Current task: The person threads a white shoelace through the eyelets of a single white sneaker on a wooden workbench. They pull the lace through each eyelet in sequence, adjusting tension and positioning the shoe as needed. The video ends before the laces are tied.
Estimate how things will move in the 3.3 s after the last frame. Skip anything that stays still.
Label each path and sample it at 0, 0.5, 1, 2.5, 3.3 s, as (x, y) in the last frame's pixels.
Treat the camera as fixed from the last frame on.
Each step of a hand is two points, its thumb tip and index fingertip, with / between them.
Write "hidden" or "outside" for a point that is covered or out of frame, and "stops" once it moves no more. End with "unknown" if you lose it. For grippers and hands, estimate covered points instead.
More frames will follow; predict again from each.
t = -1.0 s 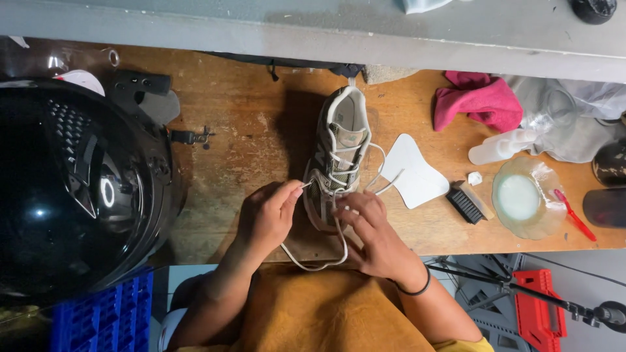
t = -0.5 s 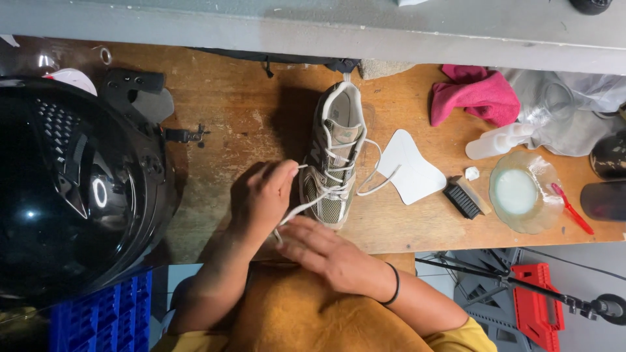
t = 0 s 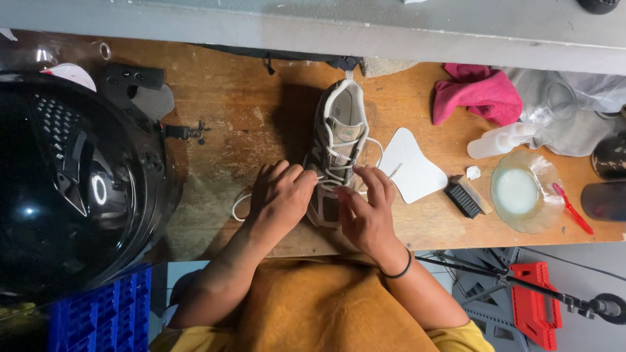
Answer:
white sneaker: (336, 154) (335, 156) (330, 156) (336, 168) (340, 170)
left hand: (314, 181)/(308, 187) (321, 185)/(315, 192) (321, 187)/(319, 196) (320, 194)/(320, 199) (329, 195)/(326, 195)

